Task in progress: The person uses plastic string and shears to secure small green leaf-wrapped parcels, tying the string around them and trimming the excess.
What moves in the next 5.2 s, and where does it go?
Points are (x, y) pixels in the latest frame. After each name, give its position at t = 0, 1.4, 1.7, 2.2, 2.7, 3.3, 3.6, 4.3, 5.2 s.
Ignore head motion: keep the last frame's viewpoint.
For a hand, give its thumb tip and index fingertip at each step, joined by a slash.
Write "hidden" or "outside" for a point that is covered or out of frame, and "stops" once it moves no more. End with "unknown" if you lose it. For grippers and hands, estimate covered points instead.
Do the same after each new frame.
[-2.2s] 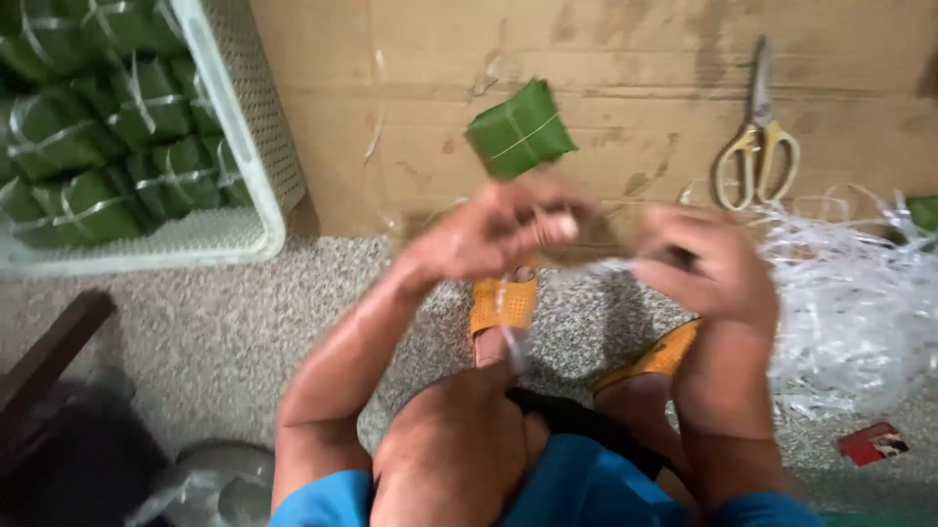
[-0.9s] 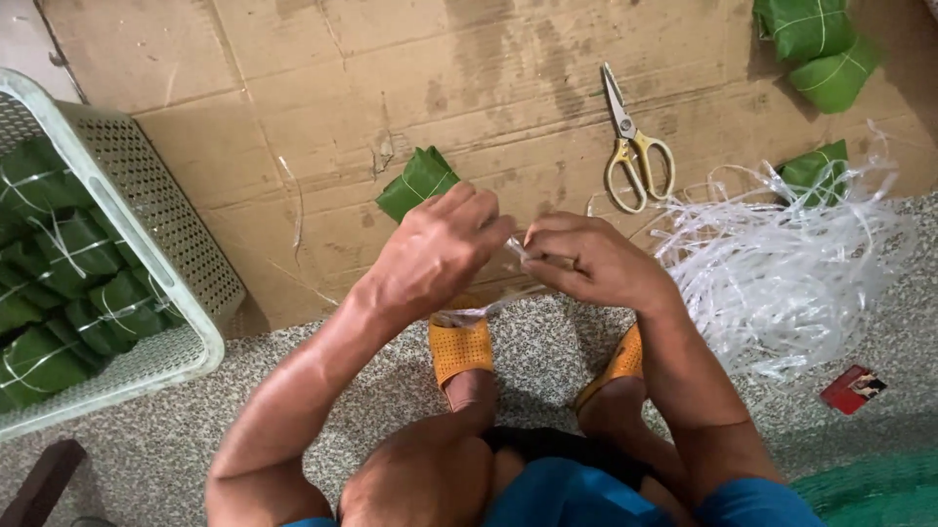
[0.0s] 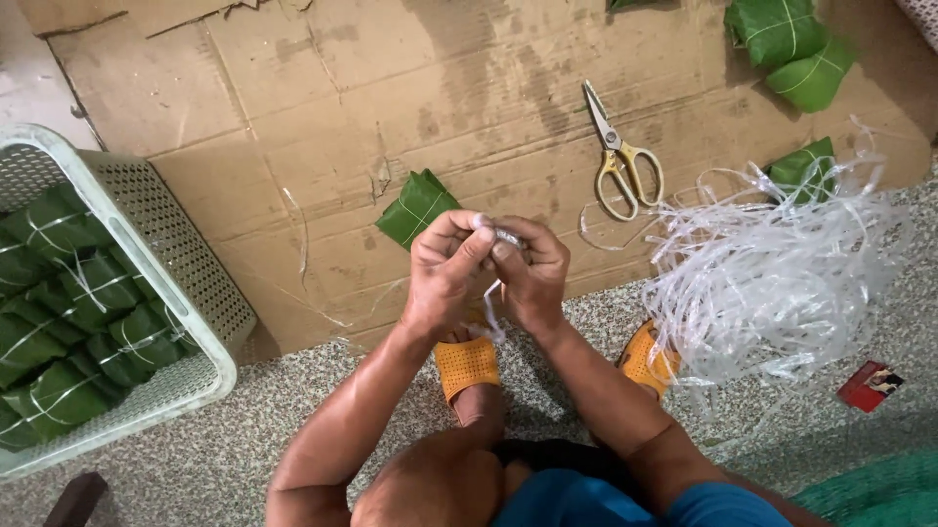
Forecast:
translucent white plastic string: (498, 242) (513, 249) (519, 246) (505, 240) (502, 248) (513, 271) (539, 271) (509, 269) (505, 231)
left hand: (491, 235)/(491, 229) (505, 249)/(508, 239) (513, 244)/(508, 240) (487, 234)/(491, 232) (518, 257)/(512, 237) (407, 199)/(407, 192) (529, 306)/(530, 298) (483, 273)/(479, 271) (499, 245)/(500, 247)
right hand: (489, 241)/(485, 227) (515, 256)/(518, 243) (522, 248)/(521, 239) (518, 246)/(512, 241) (524, 250)/(517, 246) (516, 270)/(515, 271) (594, 197)/(578, 225) (499, 291)/(493, 278) (513, 253)/(510, 251)

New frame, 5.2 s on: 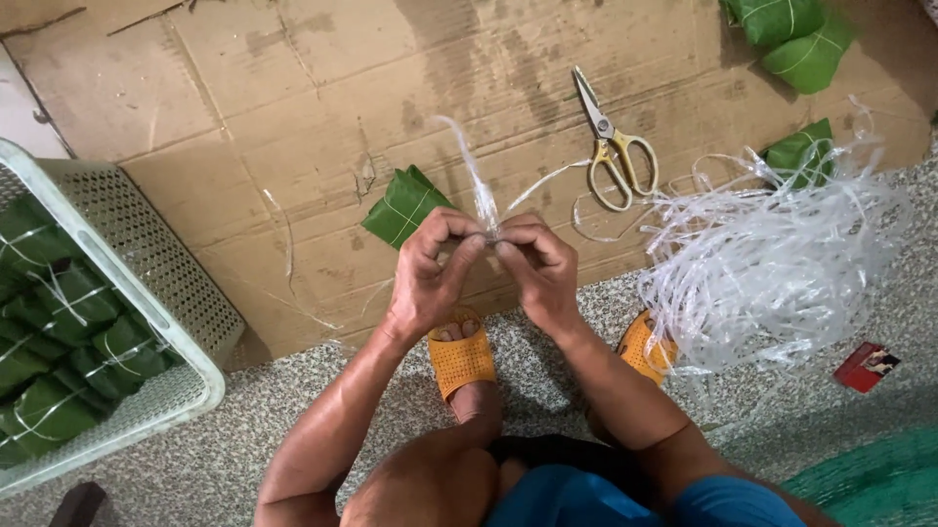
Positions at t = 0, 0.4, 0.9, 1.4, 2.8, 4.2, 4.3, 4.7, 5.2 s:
stacked pair of green leaf-wrapped parcels: (407, 206) (407, 206) (407, 206) (407, 206) (407, 206) (407, 206) (408, 208) (377, 196) (418, 234)
translucent white plastic string: (490, 222) (488, 226) (456, 217) (446, 229) (464, 223) (481, 186) (471, 186) (454, 185) (473, 212)
left hand: (483, 239)/(484, 240) (472, 236)/(476, 234) (452, 224)/(432, 192) (443, 228)/(425, 187) (438, 223)/(410, 199) (441, 251)/(371, 180) (436, 239)/(383, 172) (409, 219)/(349, 197) (439, 253)/(417, 238)
right hand: (499, 245)/(496, 243) (499, 245)/(498, 244) (459, 276)/(465, 257) (464, 282)/(460, 229) (484, 237)/(480, 243) (477, 189)/(483, 187) (445, 203)/(451, 190) (424, 210)/(439, 188) (469, 239)/(466, 219)

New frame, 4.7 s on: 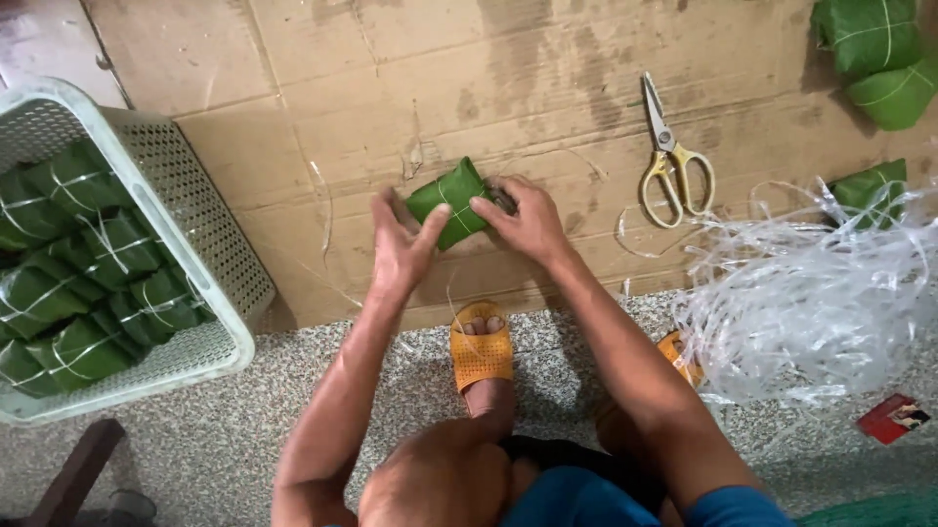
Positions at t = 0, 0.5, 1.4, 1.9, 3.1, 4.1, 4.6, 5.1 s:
stacked pair of green leaf-wrapped parcels: (450, 203) (497, 254) (555, 315) (544, 299) (554, 315) (488, 257) (471, 209) (449, 188)
translucent white plastic string: (506, 183) (524, 215) (501, 229) (493, 234) (515, 257) (475, 206) (467, 181) (456, 166)
left hand: (457, 214)/(398, 183) (480, 251)/(459, 231) (510, 305)/(514, 248) (511, 257)/(490, 195) (522, 316)/(508, 232) (499, 244)/(455, 174) (468, 168)/(477, 169) (442, 153)/(454, 156)
right hand: (472, 206)/(488, 183) (517, 243)/(515, 221) (524, 268)/(522, 268) (507, 288)/(499, 295) (510, 229)/(518, 221) (492, 261)/(492, 228) (508, 245)/(526, 198) (512, 235)/(526, 201)

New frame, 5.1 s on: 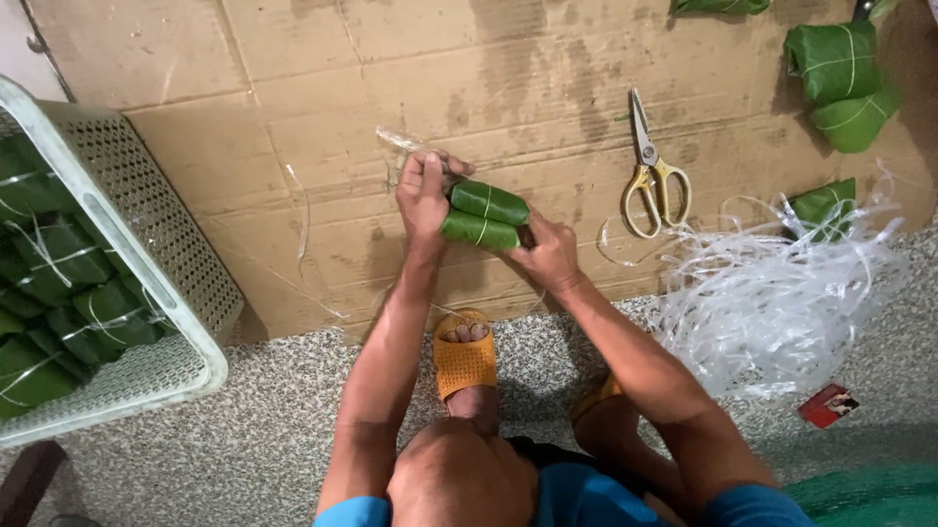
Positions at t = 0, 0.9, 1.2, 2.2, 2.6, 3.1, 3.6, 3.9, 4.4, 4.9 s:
stacked pair of green leaf-wrapped parcels: (485, 217) (493, 206) (488, 210) (468, 177) (461, 170) (487, 206) (479, 208) (480, 214) (475, 195) (474, 205)
translucent white plastic string: (440, 168) (443, 159) (444, 160) (431, 139) (456, 175) (470, 209) (494, 215) (495, 203) (480, 217) (478, 214)
left hand: (427, 156)/(440, 158) (429, 145)/(440, 146) (425, 143)/(437, 144) (432, 136)/(444, 136) (400, 125)/(409, 123) (458, 219)/(455, 215) (503, 217)/(497, 214) (496, 209)/(495, 209) (495, 233)/(496, 227) (491, 233)/(500, 222)
right hand: (496, 238)/(510, 204) (548, 210)/(546, 227) (526, 227)/(533, 214) (485, 183)/(516, 181) (468, 213)/(485, 204) (497, 216)/(526, 236) (520, 225)/(523, 238) (497, 265)/(509, 277) (494, 253)/(505, 259) (496, 238)/(508, 248)

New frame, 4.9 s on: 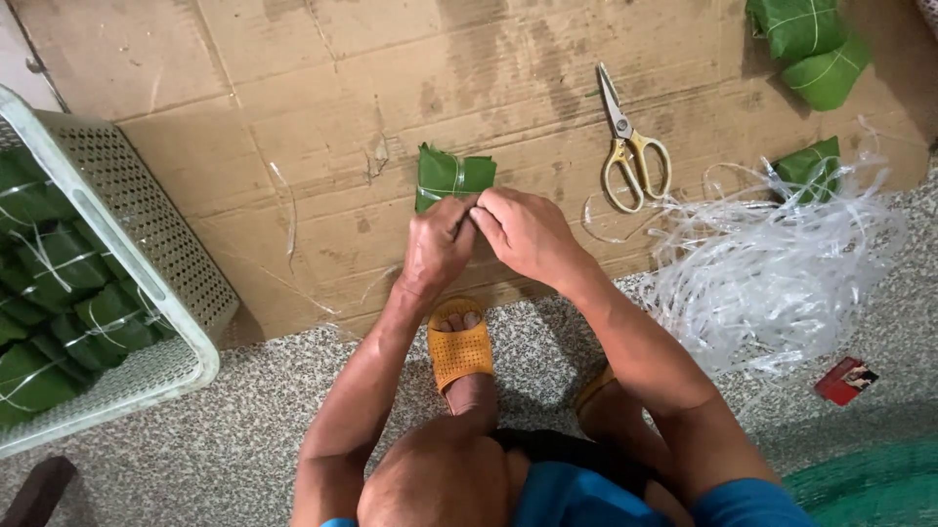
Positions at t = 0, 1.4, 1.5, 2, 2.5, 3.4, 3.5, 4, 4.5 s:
translucent white plastic string: (459, 190) (462, 188) (460, 183) (457, 187) (464, 186) (477, 194) (482, 195) (464, 189) (462, 191)
left hand: (473, 210)/(482, 199) (464, 204)/(467, 214) (466, 198)/(469, 211) (446, 189)/(438, 189) (446, 183)/(441, 188) (480, 199)/(466, 188) (480, 203)/(469, 195) (465, 200)/(463, 198) (469, 199)/(458, 187)
right hand: (476, 210)/(489, 221) (492, 186)/(496, 183) (484, 179)/(471, 171) (487, 185)/(511, 188) (487, 170)/(497, 185) (494, 211)/(504, 217) (507, 197)/(515, 206) (479, 193)/(478, 163) (469, 197)/(472, 194)

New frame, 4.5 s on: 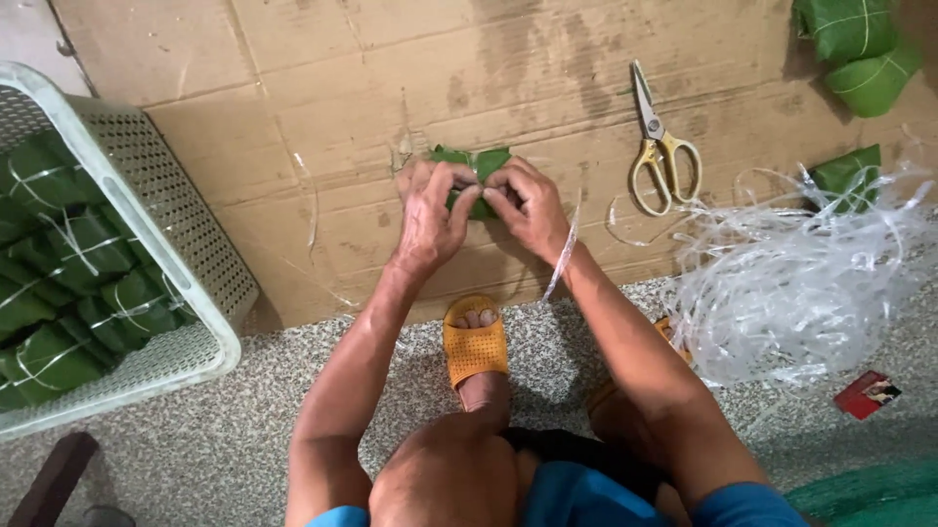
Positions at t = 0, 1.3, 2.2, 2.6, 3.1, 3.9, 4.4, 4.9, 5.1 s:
stacked pair of green leaf-wrapped parcels: (469, 181) (476, 184) (474, 174) (484, 180) (493, 203) (493, 203) (493, 203) (475, 198) (476, 198)
translucent white plastic string: (478, 186) (477, 193) (476, 199) (469, 195) (460, 208) (467, 232) (479, 191) stops
yellow-handled shears: (657, 138) (657, 138) (657, 138) (657, 138) (657, 138) (570, 216) (586, 183) (613, 193) (564, 245)
left hand: (484, 194)/(474, 182) (474, 190)/(470, 192) (474, 201)/(468, 206) (467, 212)/(458, 200) (455, 187)/(473, 180) (534, 236)/(546, 221) (523, 338)/(558, 326) (477, 196)/(455, 152) (476, 187)/(459, 156)
right hand: (484, 192)/(488, 189) (486, 195)/(488, 193) (487, 204)/(485, 203) (496, 192)/(501, 187) (624, 187)/(654, 165) (558, 258)/(589, 207) (565, 204)/(590, 191) (583, 217)/(606, 192) (562, 272)/(557, 238)

